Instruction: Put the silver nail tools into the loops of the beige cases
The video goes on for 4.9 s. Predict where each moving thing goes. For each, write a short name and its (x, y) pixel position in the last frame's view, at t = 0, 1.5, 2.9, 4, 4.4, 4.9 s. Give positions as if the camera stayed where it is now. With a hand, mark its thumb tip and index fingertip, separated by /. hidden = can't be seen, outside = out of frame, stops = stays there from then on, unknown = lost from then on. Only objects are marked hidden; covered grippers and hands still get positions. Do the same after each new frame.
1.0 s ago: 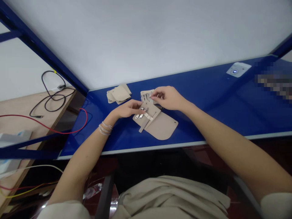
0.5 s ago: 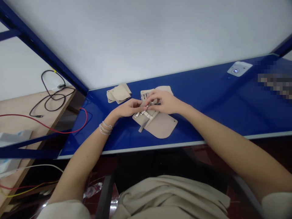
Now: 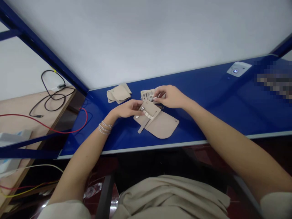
beige tool case with loops: (156, 120) (156, 122) (135, 95) stops
silver nail clipper: (139, 113) (145, 108) (153, 110) (152, 113) (152, 113) (150, 116)
silver nail clipper: (155, 99) hidden (155, 108) (153, 110) (152, 110) (153, 115)
thin silver nail pick: (152, 118) (152, 118) (133, 96) stops
left hand: (148, 116)/(152, 110) (148, 111)/(148, 112) (128, 89)/(127, 88) (126, 86)/(127, 86) (127, 85)/(127, 89) (127, 86)/(128, 89)
right hand: (155, 100)/(154, 99) (148, 105)/(145, 104) (155, 102)/(155, 102) (158, 114)/(155, 110) (158, 116)/(154, 111) (157, 112)/(147, 112)

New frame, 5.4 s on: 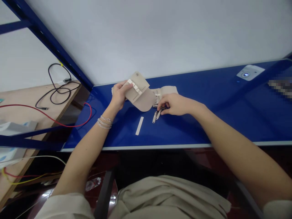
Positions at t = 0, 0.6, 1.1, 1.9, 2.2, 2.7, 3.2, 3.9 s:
beige tool case with loops: (141, 93) (141, 93) (140, 93) (140, 92) (139, 91) (136, 85) (138, 82) (133, 79)
silver nail clipper: (155, 117) (155, 117) (155, 117) (155, 117) (150, 116) (149, 105) (146, 106) (134, 107)
silver nail clipper: (158, 114) (154, 116) (155, 115) (155, 115) (153, 116) (149, 107) (146, 108) (136, 110)
silver nail clipper: (164, 108) (160, 106) (157, 104) (159, 115) (156, 117) (150, 109) (144, 111) (136, 111)
thin silver nail pick: (139, 92) (140, 93) (139, 92) (139, 92) (138, 91) (136, 86) (134, 82) (130, 78)
left hand: (133, 84)/(133, 87) (133, 84)/(133, 87) (133, 84)/(133, 86) (132, 83)/(132, 87) (132, 83)/(131, 87) (127, 78)/(127, 82) (124, 76)/(126, 77) (119, 73)/(121, 75)
right hand: (161, 114)/(158, 112) (154, 110)/(150, 111) (158, 106)/(154, 106) (157, 116)/(158, 108) (156, 118)/(150, 112) (150, 111)/(149, 104) (149, 111)/(148, 104) (141, 110)/(138, 107)

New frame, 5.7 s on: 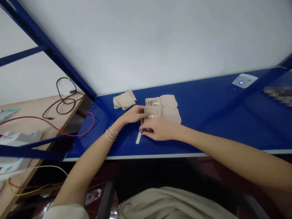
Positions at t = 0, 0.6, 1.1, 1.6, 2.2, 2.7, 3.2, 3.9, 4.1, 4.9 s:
beige tool case with loops: (161, 114) (160, 116) (161, 118) (165, 121) (167, 121) (167, 121) (167, 121) (167, 121) (167, 121) (165, 128)
flat silver nail file: (139, 136) (139, 136) (139, 136) (139, 136) (139, 136) (139, 136) (135, 133) (136, 125) (137, 125) (138, 120)
thin silver nail pick: (159, 117) (159, 116) (159, 115) (160, 104) (150, 108) (143, 111) (143, 111) hidden hidden (143, 116)
left hand: (151, 116)/(151, 116) (151, 114)/(152, 112) (152, 116)/(152, 114) (154, 119)/(153, 117) (152, 111)/(150, 112) (142, 113)/(139, 116) (143, 113)/(141, 116) (140, 116)/(140, 113) (139, 116)/(140, 114) (144, 110)/(141, 109)
right hand: (145, 131)/(141, 131) (157, 111)/(159, 112) (157, 112)/(157, 114) (159, 99)/(160, 101) (150, 106)/(151, 107) (147, 121)/(144, 123) (142, 135)/(139, 130) (143, 129)/(140, 123) (144, 126)/(141, 120) (152, 125)/(154, 123)

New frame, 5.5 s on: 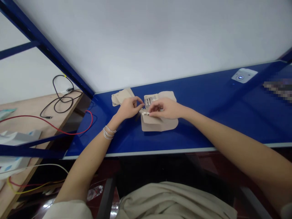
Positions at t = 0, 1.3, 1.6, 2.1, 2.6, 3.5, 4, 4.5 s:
beige tool case with loops: (159, 121) (158, 119) (157, 118) (158, 118) (158, 118) (157, 118) (156, 116) (155, 114)
left hand: (144, 105)/(142, 105) (144, 102)/(143, 102) (148, 107)/(149, 104) (149, 112)/(149, 104) (149, 111)/(148, 103) (147, 108)/(147, 102) (149, 110)/(148, 102) (151, 112)/(150, 102)
right hand: (150, 116)/(149, 115) (150, 111)/(151, 110) (150, 111)/(151, 110) (150, 111)/(148, 110) (150, 112)/(149, 110) (153, 115)/(149, 108) (152, 113)/(148, 105) (150, 111)/(150, 104)

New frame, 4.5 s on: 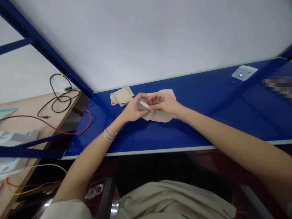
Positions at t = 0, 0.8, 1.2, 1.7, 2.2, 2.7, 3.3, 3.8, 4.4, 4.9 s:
beige tool case with loops: (155, 113) (151, 110) (151, 111) (154, 113) (155, 113) (154, 113) (160, 114) (162, 116) (160, 117) (159, 118)
left hand: (150, 111)/(149, 100) (147, 109)/(147, 98) (148, 110)/(147, 99) (149, 113)/(151, 100) (150, 112)/(150, 98) (149, 112)/(151, 98) (146, 97)/(145, 95) (148, 108)/(149, 102) (151, 107)/(149, 107) (145, 112)/(148, 108)
right hand: (149, 110)/(149, 102) (152, 108)/(146, 105) (153, 109)/(146, 104) (153, 111)/(149, 109) (155, 109)/(147, 109) (154, 111)/(147, 111) (149, 97)/(155, 105) (146, 99)/(157, 107) (147, 99)/(152, 109) (146, 103)/(150, 112)

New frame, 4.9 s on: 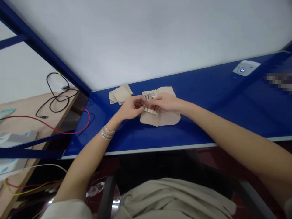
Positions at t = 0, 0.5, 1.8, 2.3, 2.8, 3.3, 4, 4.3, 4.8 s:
beige tool case with loops: (158, 116) (150, 109) (156, 114) (155, 114) (155, 114) (155, 110) (155, 110) (155, 112) (156, 113)
left hand: (144, 110)/(147, 106) (137, 103)/(140, 99) (145, 99)/(143, 98) (145, 100)/(143, 97) (146, 98)/(144, 97) (148, 108)/(147, 96) (147, 105)/(147, 94) (147, 108)/(149, 99) (149, 111)/(150, 102)
right hand: (145, 101)/(149, 110) (148, 106)/(147, 92) (147, 112)/(159, 108) (146, 113)/(160, 107) (145, 110)/(154, 109) (145, 109)/(154, 107) (147, 108)/(155, 107) (147, 109)/(158, 109) (147, 112)/(158, 109)

